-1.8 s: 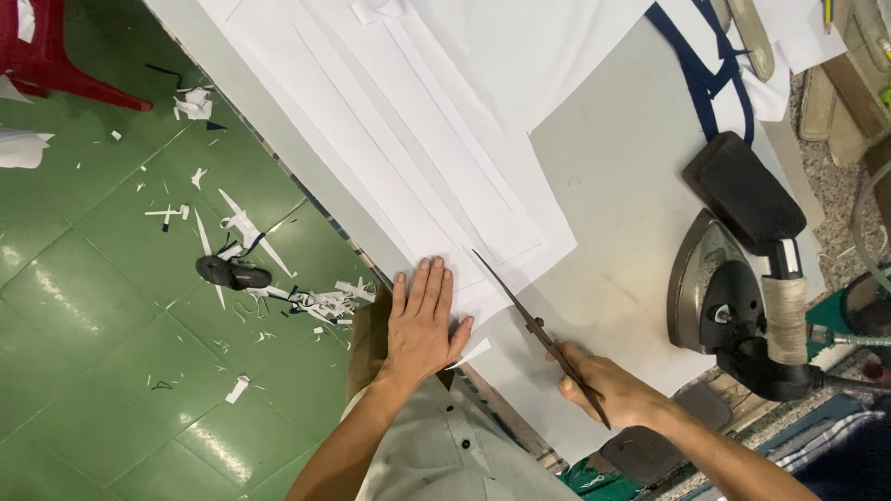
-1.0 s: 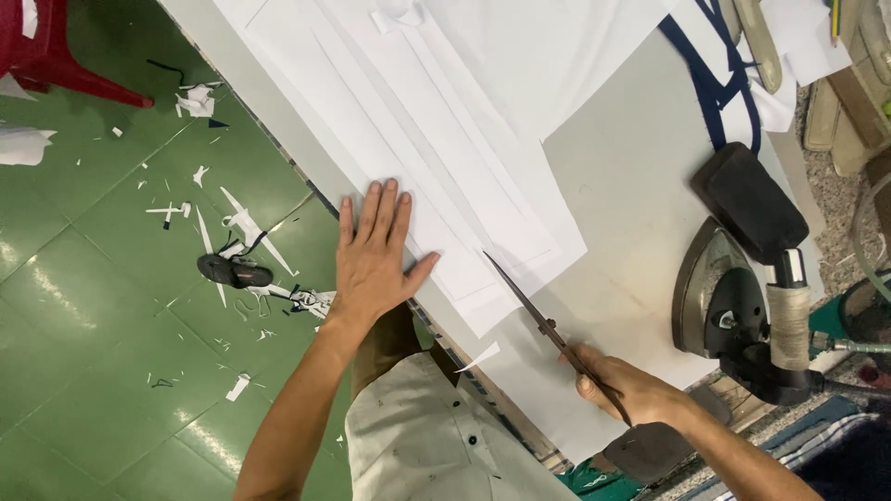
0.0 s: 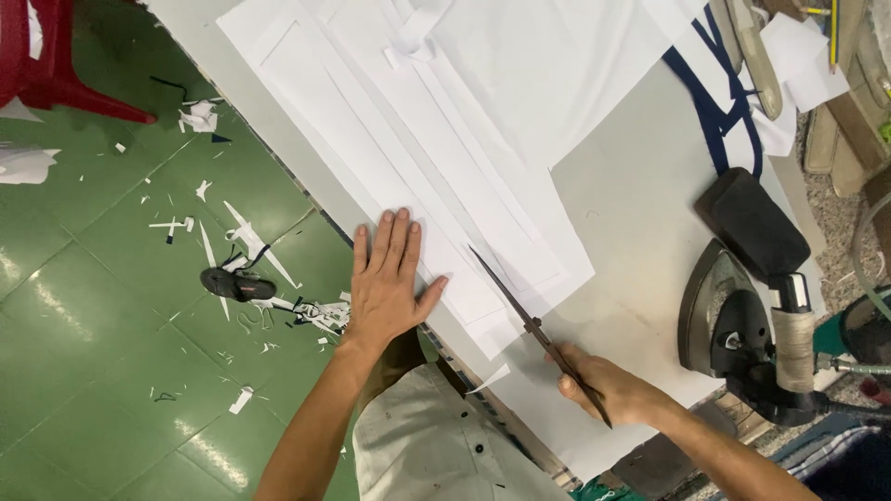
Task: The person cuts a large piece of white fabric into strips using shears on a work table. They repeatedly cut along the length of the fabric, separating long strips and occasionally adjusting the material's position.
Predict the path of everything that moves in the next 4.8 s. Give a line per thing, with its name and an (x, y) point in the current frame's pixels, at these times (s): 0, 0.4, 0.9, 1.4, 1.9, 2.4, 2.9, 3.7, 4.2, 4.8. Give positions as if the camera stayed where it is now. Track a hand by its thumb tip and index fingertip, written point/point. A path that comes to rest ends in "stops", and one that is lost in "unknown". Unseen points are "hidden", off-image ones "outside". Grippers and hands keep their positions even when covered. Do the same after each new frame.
large dark tailor's shears: (533, 326) (502, 291) (487, 273) (480, 264) (449, 231) (430, 203) (422, 194) (390, 155) (375, 131) (353, 97)
left hand: (448, 274)/(416, 222) (444, 272)/(414, 220) (441, 272)/(414, 224) (434, 272)/(407, 220) (336, 125)/(294, 64) (333, 122)/(294, 62) (334, 127)/(298, 66) stops
right hand: (560, 378)/(545, 368) (516, 342)/(514, 331) (503, 327)/(498, 319) (496, 315)/(492, 310) (459, 279)/(461, 279) (437, 248)/(443, 258) (421, 234)/(443, 254) (392, 193)/(412, 225) (372, 172)/(398, 201) (349, 136)/(382, 177)

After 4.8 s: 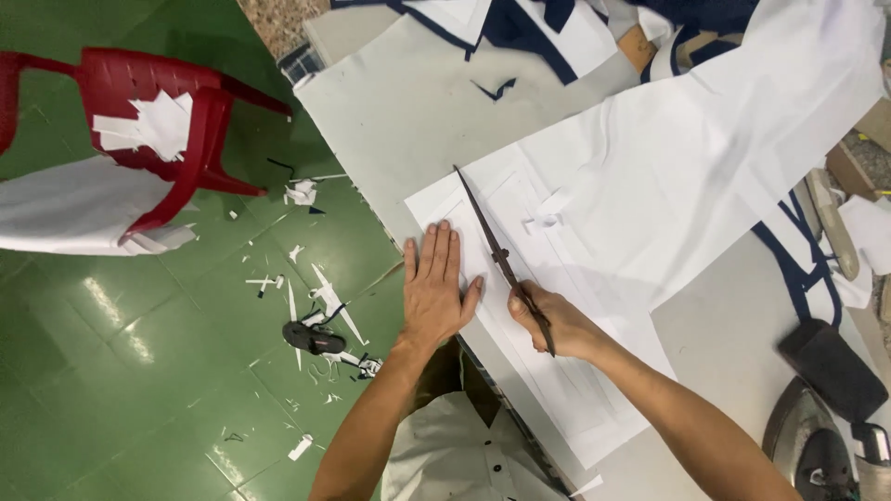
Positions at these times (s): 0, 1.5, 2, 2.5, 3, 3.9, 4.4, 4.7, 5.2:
large dark tailor's shears: (500, 256) (377, 266) (386, 270) outside (530, 484) (554, 481) (566, 459) (548, 414) (430, 333)
long white fabric strip: (504, 320) (504, 320) (504, 320) (504, 320) (504, 320) (507, 309) (507, 314) (399, 147) (367, 51)
small white triangular scrap: hidden (433, 195) (427, 190) (398, 125) (398, 125) (398, 125) (398, 125) hidden hidden
left hand: (481, 277)/(458, 231) (405, 199)/(414, 206) (404, 194)/(408, 199) (438, 242)/(451, 190) (453, 250)/(466, 204) (441, 205)/(428, 179) (443, 189)/(436, 189) outside (440, 104)/(453, 95)
right hand: (504, 296)/(513, 313) (349, 303)/(326, 297) (358, 302)/(337, 313) outside outside/(471, 499) outside/(495, 490) (528, 484)/(511, 462) (505, 436)/(494, 418) (395, 379)/(388, 393)

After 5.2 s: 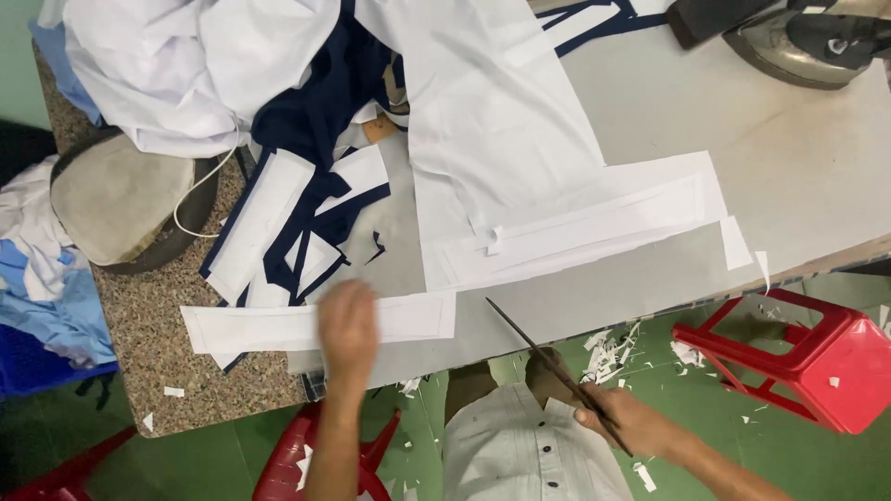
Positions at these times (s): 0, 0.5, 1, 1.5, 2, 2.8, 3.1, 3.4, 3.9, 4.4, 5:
large dark tailor's shears: (550, 362) (543, 364) (523, 362) (471, 335) (471, 329) (633, 346) (727, 333) (722, 291) (719, 275) (717, 253) (801, 159)
small white triangular scrap: hidden hidden hidden (427, 267) (426, 269) (363, 260) stops
left hand: (371, 298)/(368, 286) (460, 323)/(454, 311) (448, 320)/(434, 295) (426, 283)/(431, 280) (427, 283)/(429, 284) (492, 289)/(478, 268) (603, 276)/(584, 239) (599, 273)/(578, 237) (599, 271)/(580, 234) (596, 271)/(576, 235) (734, 234)/(684, 218)
right hand: (576, 414)/(589, 419) (567, 416)/(573, 426) (546, 408)/(552, 425) (484, 377)/(475, 379) (484, 369)/(478, 359) (659, 400)/(634, 397) (749, 376)/(709, 380) (744, 332)/(702, 340) (736, 310)/(715, 332) (733, 288)/(713, 309) (878, 158)/(846, 183)

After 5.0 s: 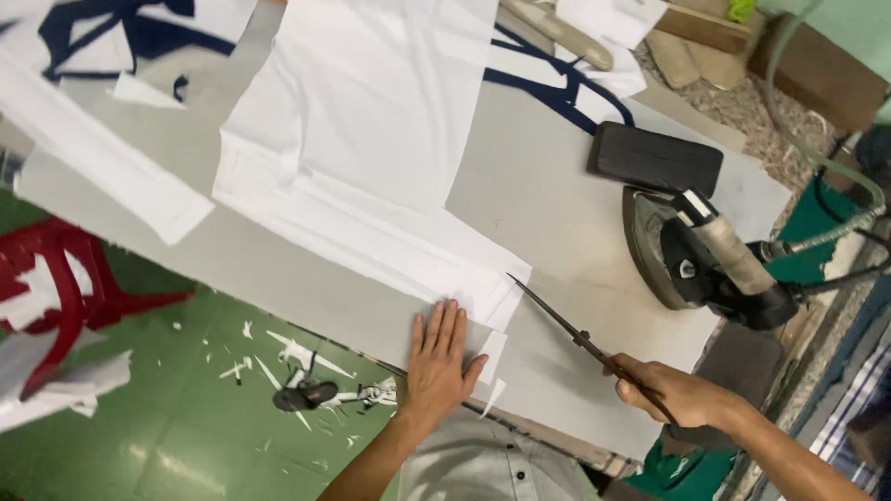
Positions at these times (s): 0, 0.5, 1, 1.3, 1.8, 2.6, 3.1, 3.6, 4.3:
large dark tailor's shears: (581, 338) (588, 306) (550, 292) (551, 290) (511, 273) (477, 262) (470, 260) (469, 257) (429, 237)
left hand: (485, 355)/(462, 308) (508, 341)/(471, 301) (505, 340)/(472, 300) (504, 339)/(471, 299) (502, 338)/(469, 298) (295, 153)/(282, 167) (383, 272)/(352, 237) (386, 270)/(348, 237) (382, 268)/(338, 237)
right hand: (616, 382)/(595, 385) (627, 347)/(632, 349) (590, 328)/(584, 324) (589, 329)/(585, 311) (542, 312)/(557, 314) (507, 295)/(514, 301) (496, 291)/(497, 293) (496, 287)/(505, 297) (443, 262)/(469, 274)

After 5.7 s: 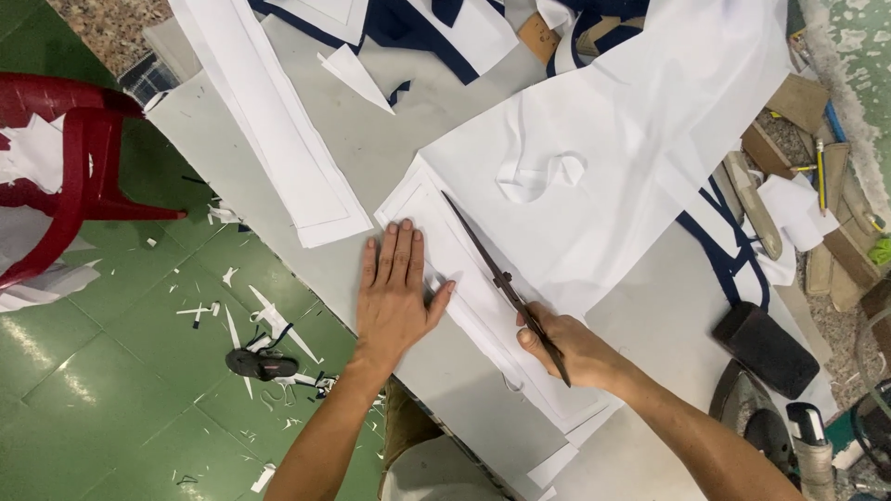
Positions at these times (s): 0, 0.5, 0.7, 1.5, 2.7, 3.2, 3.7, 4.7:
large dark tailor's shears: (503, 280) (484, 256) (481, 251) (477, 257) (327, 274) (378, 300) (604, 306) (601, 296)
long white fabric strip: (274, 118) (274, 118) (274, 118) (274, 118) (274, 118) (242, 68) (229, 64) (213, 51)
long white fabric strip: (480, 295) (480, 295) (480, 295) (480, 295) (480, 295) (480, 295) (487, 311) (239, 47)
left hand: (454, 281)/(421, 231) (452, 279)/(418, 231) (451, 279)/(418, 232) (443, 297)/(417, 242) (379, 161)/(383, 155) (370, 156)/(381, 148) (407, 202)/(394, 197) outside
right hand: (515, 324)/(523, 335) (495, 300)/(505, 313) (491, 297)/(507, 310) (479, 324)/(483, 328) (302, 317)/(270, 311) (368, 341)/(328, 346) (559, 350)/(597, 331) (294, 198)/(346, 187)

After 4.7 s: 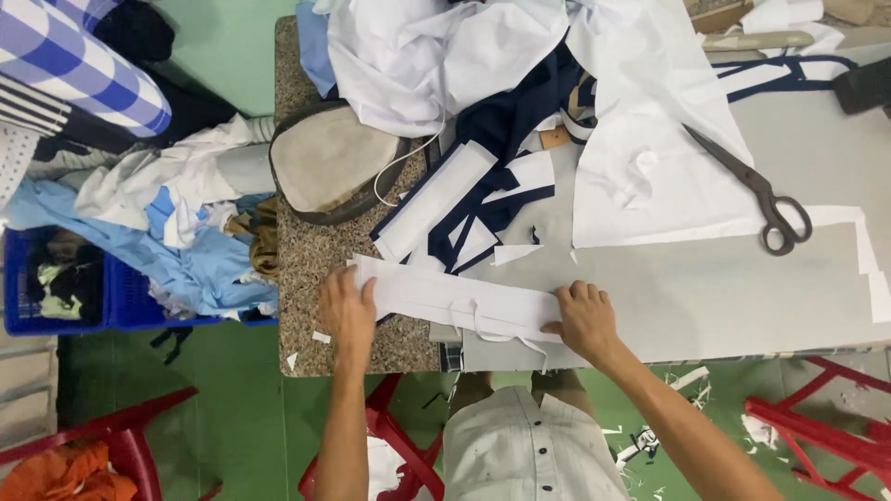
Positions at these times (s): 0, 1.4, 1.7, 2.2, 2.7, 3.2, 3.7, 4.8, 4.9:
large dark tailor's shears: (755, 181) (755, 181) (755, 180) (861, 163) (808, 191) (827, 220) (876, 190) (874, 152) outside
large white fabric piece: (654, 125) (654, 125) (654, 125) (650, 111) (596, 242) (629, 219) (657, 207) (627, 219) (624, 222)
long white fabric strip: (452, 312) (330, 212) (337, 215) stops
long white fabric strip: (457, 298) (329, 205) (336, 211) stops
left hand: (370, 278)/(353, 269) (317, 265)/(298, 260) (519, 237)/(511, 226) (687, 213)/(677, 219) (509, 318)/(505, 321) (695, 260)/(674, 229) (714, 251)/(708, 229) (695, 257)/(653, 241) (704, 264)/(662, 241)
right hand: (549, 329)/(560, 296) (543, 212)/(552, 191) (725, 189)/(751, 166) (847, 168)/(846, 151) (803, 197)/(800, 191) (840, 228)/(818, 203) outside (871, 180)/(866, 148) (853, 178)/(880, 146)

